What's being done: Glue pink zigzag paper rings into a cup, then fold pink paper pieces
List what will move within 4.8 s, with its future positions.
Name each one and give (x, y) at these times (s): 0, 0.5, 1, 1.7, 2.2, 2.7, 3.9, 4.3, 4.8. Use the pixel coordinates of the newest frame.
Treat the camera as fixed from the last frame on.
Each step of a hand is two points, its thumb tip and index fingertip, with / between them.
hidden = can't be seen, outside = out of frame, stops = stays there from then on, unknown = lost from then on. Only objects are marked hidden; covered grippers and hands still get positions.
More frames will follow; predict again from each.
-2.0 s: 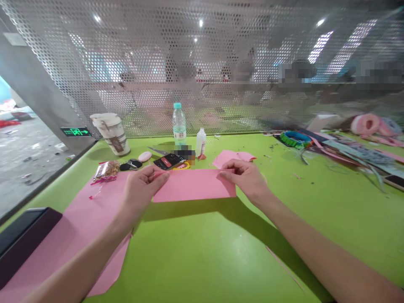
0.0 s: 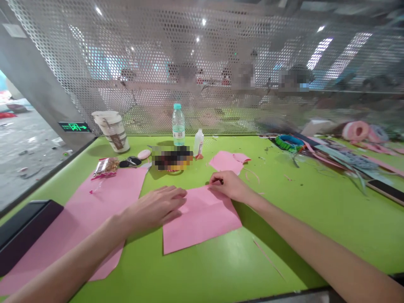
left hand: (183, 212)/(186, 207) (183, 225)/(195, 204) (182, 250)/(199, 211) (182, 251)/(197, 211) (182, 253)/(198, 209) (181, 253)/(196, 209) (180, 254)/(197, 209) (186, 233)/(199, 211) (183, 224)/(197, 210)
right hand: (208, 187)/(211, 189) (210, 186)/(211, 190) (210, 186)/(211, 189) (179, 245)/(194, 204) (180, 288)/(202, 229) (204, 299)/(228, 239) (213, 266)/(221, 227) (195, 273)/(207, 228) outside/(159, 250)

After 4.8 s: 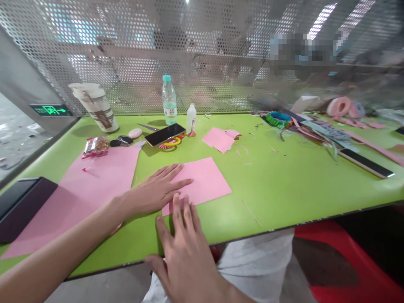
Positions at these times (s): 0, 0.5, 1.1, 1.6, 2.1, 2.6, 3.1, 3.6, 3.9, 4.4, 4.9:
pink paper sheet: (193, 183) (193, 183) (189, 186) (189, 185) (194, 183) (189, 183) (190, 185) (189, 188) (190, 186) (191, 190) (192, 195)
left hand: (180, 192)/(192, 180) (183, 208)/(190, 178) (181, 210)/(192, 178) (185, 213)/(194, 176) (186, 212)/(193, 177) (199, 234)/(208, 199) (183, 253)/(192, 213) (161, 268)/(170, 227) (136, 216)/(155, 206) (102, 119)/(148, 143) (171, 179)/(175, 179)
right hand: (142, 259)/(159, 213) (187, 206)/(191, 179) (195, 175)/(198, 158) (190, 189)/(195, 165) (228, 188)/(227, 157) (210, 187)/(205, 171) (209, 187)/(206, 171) (204, 206)/(194, 183) (204, 205)/(195, 194) unknown

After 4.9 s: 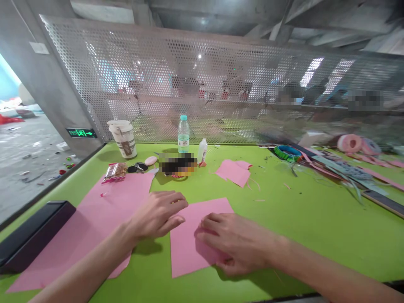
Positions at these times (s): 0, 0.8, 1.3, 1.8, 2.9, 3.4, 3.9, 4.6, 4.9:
pink paper sheet: (203, 234) (196, 187) (188, 200) (198, 233) (190, 241) (187, 213) (184, 219) stops
left hand: (186, 216)/(187, 213) (141, 167)/(167, 167) (182, 187)/(179, 179) (181, 207)/(180, 207) (191, 215)/(198, 204) (194, 201)/(188, 184) (197, 208)/(185, 187) stops
right hand: (216, 265)/(202, 244) (208, 199)/(202, 169) (206, 182)/(195, 187) (205, 221)/(204, 215) (200, 210)/(198, 220) (210, 186)/(213, 194) (197, 199)/(203, 211) (193, 200)/(198, 211) (193, 204)/(199, 214)

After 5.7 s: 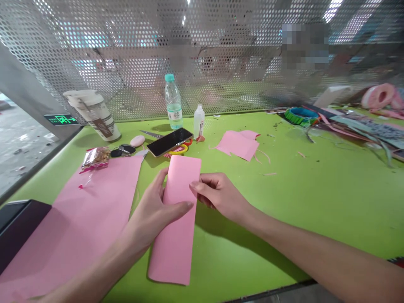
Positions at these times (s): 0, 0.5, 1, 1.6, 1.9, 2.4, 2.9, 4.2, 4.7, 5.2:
pink paper sheet: (178, 216) (177, 216) (171, 204) (170, 203) (168, 203) (171, 204) (175, 213) (189, 192) (189, 197) (184, 208)
left hand: (198, 201)/(184, 175) (197, 199)/(185, 173) (190, 191)/(170, 164) (185, 189)/(169, 166) (182, 184)/(169, 166) (188, 192)/(171, 164) (194, 194)/(181, 170) (185, 187)/(176, 175) (187, 190)/(190, 197) (180, 178)/(181, 185)
right hand: (189, 183)/(204, 200) (186, 182)/(204, 199) (183, 199)/(195, 214) (177, 207)/(187, 214) (174, 220)/(185, 220) (187, 189)/(200, 205) (191, 182)/(202, 201) (192, 184)/(207, 196) (192, 188)/(209, 199) (186, 195)/(206, 205)

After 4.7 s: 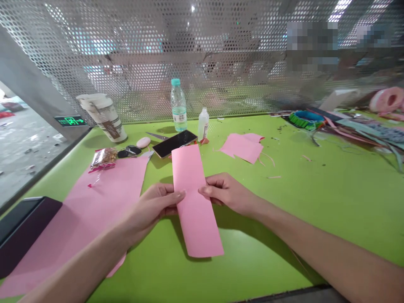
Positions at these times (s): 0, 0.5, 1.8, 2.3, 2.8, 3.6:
pink paper sheet: (194, 198) (189, 208) (188, 213) (193, 190) (198, 177) (199, 173)
left hand: (193, 191)/(195, 198) (186, 179)/(186, 185) (161, 162)/(166, 186) (192, 192)/(179, 217) (193, 193)/(183, 217) (195, 197)/(188, 219)
right hand: (197, 189)/(213, 200) (191, 195)/(211, 207) (192, 201)/(210, 210) (200, 181)/(216, 195) (206, 172)/(220, 187) (207, 169)/(219, 185)

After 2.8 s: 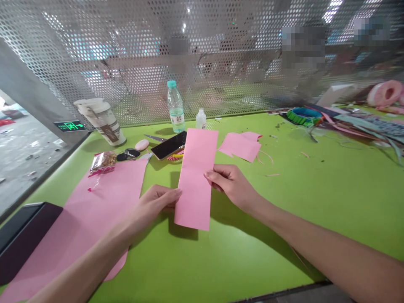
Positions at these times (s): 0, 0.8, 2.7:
pink paper sheet: (196, 178) (197, 174) (204, 168)
left hand: (191, 194)/(182, 218) (194, 198)/(187, 219) (108, 172)/(108, 157)
right hand: (204, 173)/(219, 187) (205, 170)/(217, 185) (209, 164)/(220, 178)

